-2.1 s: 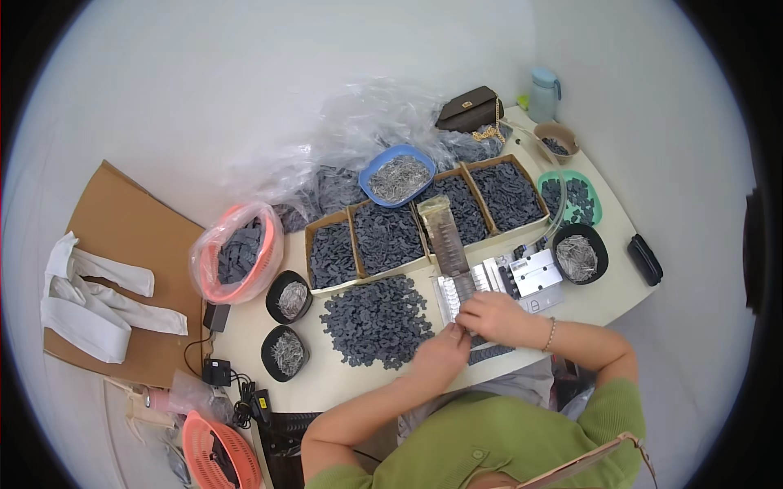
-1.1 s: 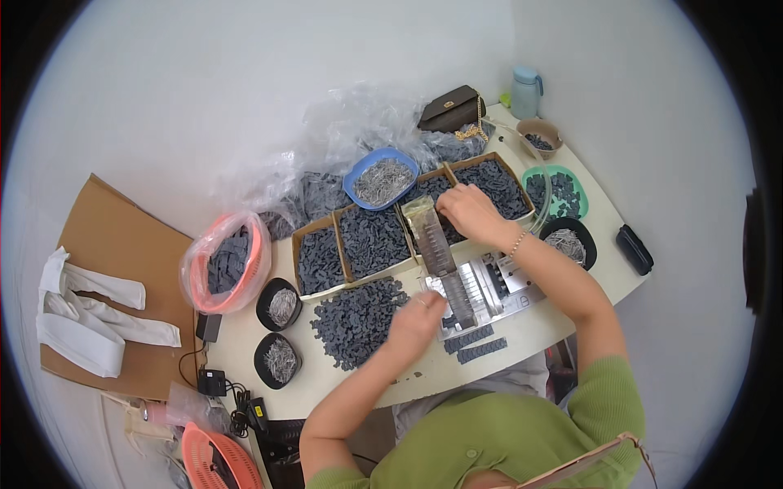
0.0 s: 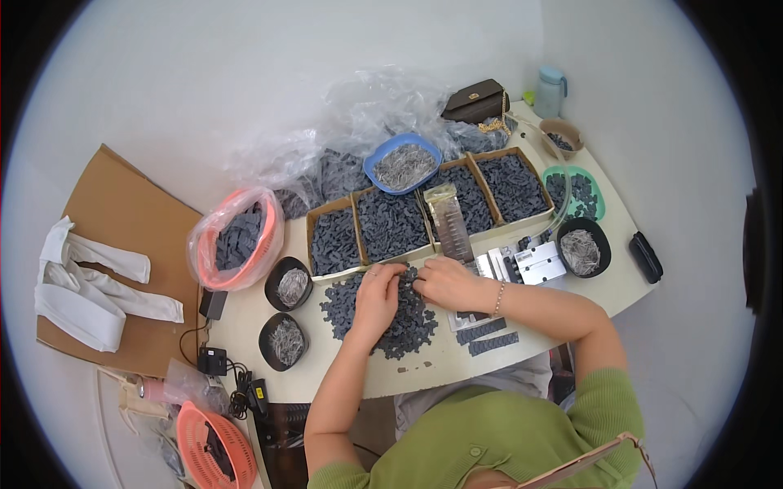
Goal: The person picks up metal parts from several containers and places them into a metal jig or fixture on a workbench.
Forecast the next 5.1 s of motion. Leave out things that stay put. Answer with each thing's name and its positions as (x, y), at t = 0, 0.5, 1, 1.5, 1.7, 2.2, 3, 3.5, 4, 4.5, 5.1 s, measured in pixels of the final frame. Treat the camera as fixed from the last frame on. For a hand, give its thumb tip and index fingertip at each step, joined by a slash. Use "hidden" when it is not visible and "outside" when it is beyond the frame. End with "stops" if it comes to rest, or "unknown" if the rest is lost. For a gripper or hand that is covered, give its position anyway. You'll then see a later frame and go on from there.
left hand: (399, 280)/(401, 274) (452, 310)/(458, 301) (437, 313)/(447, 297) (402, 280)/(405, 272) (409, 286)/(410, 276) (446, 298)/(456, 285) (437, 283)/(441, 277) (447, 293)/(455, 280) (446, 305)/(453, 284) (283, 332)/(279, 325) (282, 335)/(278, 334)
right hand: (427, 296)/(425, 289) (467, 281)/(465, 277) (474, 305)/(467, 294) (434, 315)/(429, 309) (446, 291)/(441, 287) (467, 280)/(467, 272) (584, 197)/(582, 187) (574, 203)/(573, 193) (496, 249)/(489, 240) (461, 278)/(454, 272) (494, 278)/(479, 263)

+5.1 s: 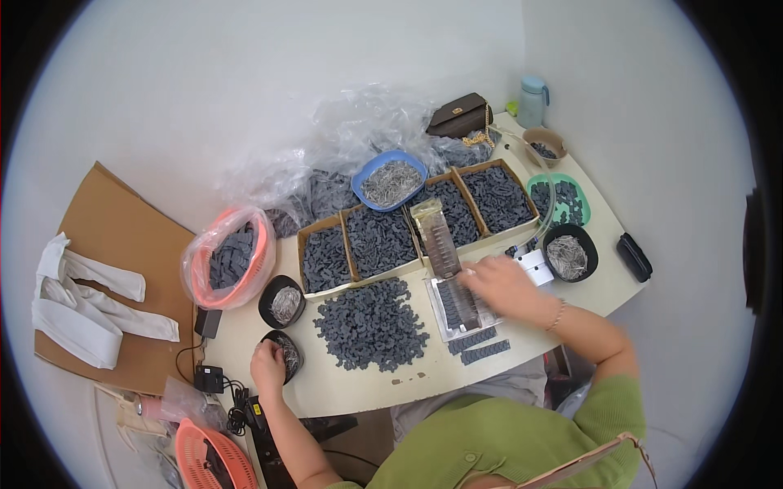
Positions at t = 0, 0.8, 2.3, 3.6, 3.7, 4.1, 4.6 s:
left hand: (277, 350)/(274, 349) (459, 330)/(467, 319) (288, 303)/(285, 302) (446, 323)/(466, 310) (444, 324)/(464, 312) (348, 294)/(350, 288) (410, 310)/(409, 288)
right hand: (484, 288)/(469, 274) (578, 259)/(578, 252) (399, 200)/(394, 199) (451, 260)/(451, 255) (458, 279)/(458, 271) (460, 290)/(456, 284) (462, 294)/(459, 286)

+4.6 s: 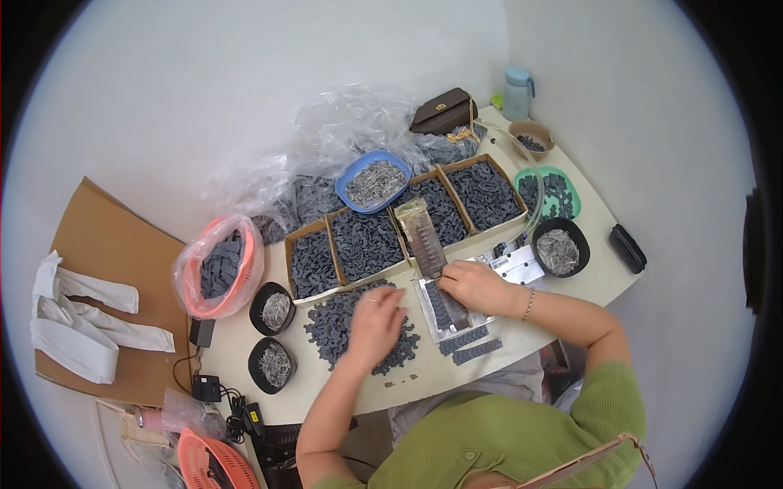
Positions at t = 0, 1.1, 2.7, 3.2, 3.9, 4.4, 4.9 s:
hinged metal jig lid: (421, 238) (421, 238) (421, 238) (421, 238) (421, 238) (444, 297) (445, 298)
left hand: (400, 311)/(397, 290) (452, 322)/(436, 286) (466, 342)/(448, 305) unknown
right hand: (451, 293)/(447, 286) (464, 303)/(450, 283) (467, 312)/(455, 286) (457, 299)/(453, 292) (401, 180)/(403, 173) (465, 343)/(455, 337) (468, 346)/(454, 337)

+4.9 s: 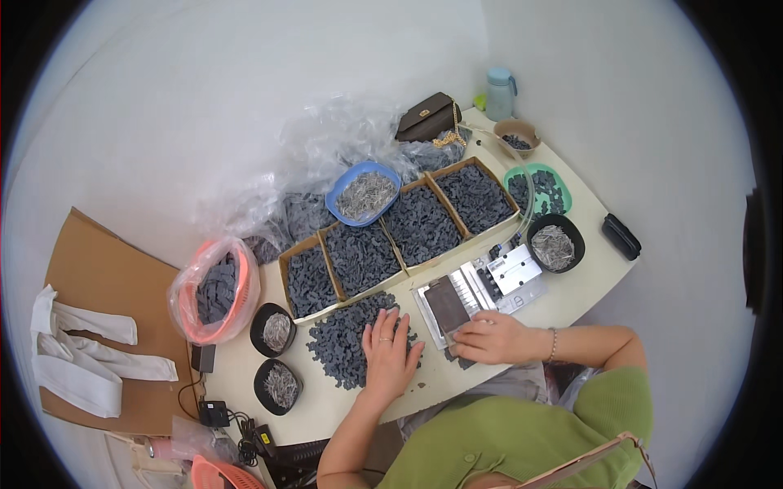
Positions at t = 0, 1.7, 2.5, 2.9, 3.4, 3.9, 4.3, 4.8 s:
hinged metal jig lid: (445, 304) (417, 246) stops
left hand: (420, 345)/(408, 318) (316, 278)/(315, 272) (444, 336)/(443, 329) (445, 338)/(443, 332) (377, 262)/(375, 255) (419, 301)/(421, 292) (439, 343)/(446, 326) (420, 332)/(426, 320)
right hand: (472, 350)/(458, 342) (478, 254)/(463, 248) (456, 321)/(454, 314) (455, 324)/(450, 318) (464, 333)/(447, 325) (437, 228)/(437, 229) (448, 279)/(444, 276) (454, 329)/(445, 316)

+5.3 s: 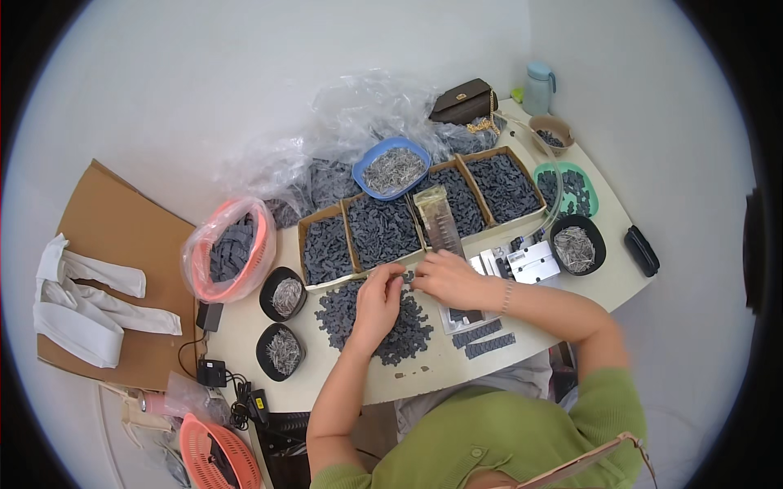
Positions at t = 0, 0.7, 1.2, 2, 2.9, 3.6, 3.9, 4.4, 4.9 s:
left hand: (401, 281)/(400, 273) (453, 308)/(452, 297) (390, 332)/(379, 311) (424, 342)/(384, 291) (388, 291)/(391, 285) (448, 291)/(447, 285) (446, 292)/(447, 284) (447, 322)/(448, 311) (459, 330)/(458, 321)
right hand: (427, 290)/(422, 286) (459, 290)/(461, 283) (466, 302)/(457, 293) (429, 305)/(418, 299) (461, 281)/(452, 275) (477, 323)/(464, 314) (477, 317)/(467, 310) (479, 324)/(467, 312) (483, 308)/(469, 299)

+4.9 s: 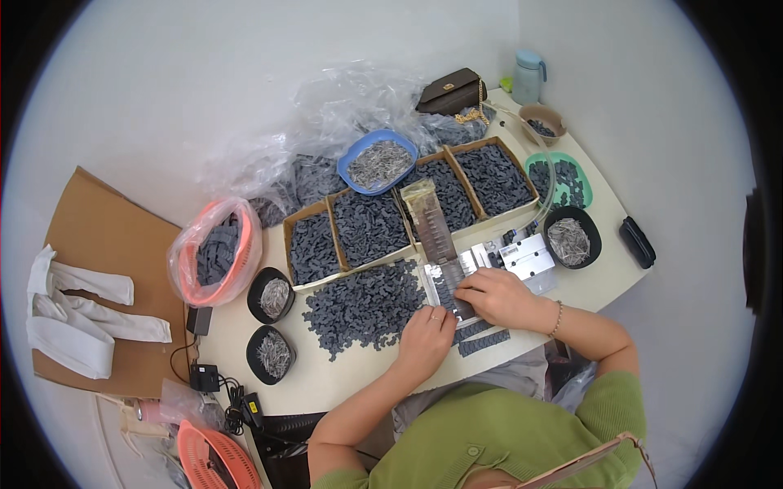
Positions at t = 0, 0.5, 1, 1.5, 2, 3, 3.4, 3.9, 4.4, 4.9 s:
left hand: (451, 327)/(449, 318) (449, 339)/(449, 319) (412, 303)/(409, 294) (415, 293)/(411, 288) (424, 299)/(420, 287) (405, 291)/(404, 289) (424, 279)/(426, 274) (445, 287)/(437, 278) (369, 307)/(359, 301) (271, 347)/(266, 347)
right hand: (475, 304)/(460, 295) (455, 294)/(442, 277) (558, 315)/(599, 244) (657, 383)/(660, 326) (480, 213)/(476, 204) (521, 211)/(527, 204) (475, 272)/(468, 265) (463, 273)/(461, 267) (460, 280)/(452, 270) (567, 246)/(567, 239)

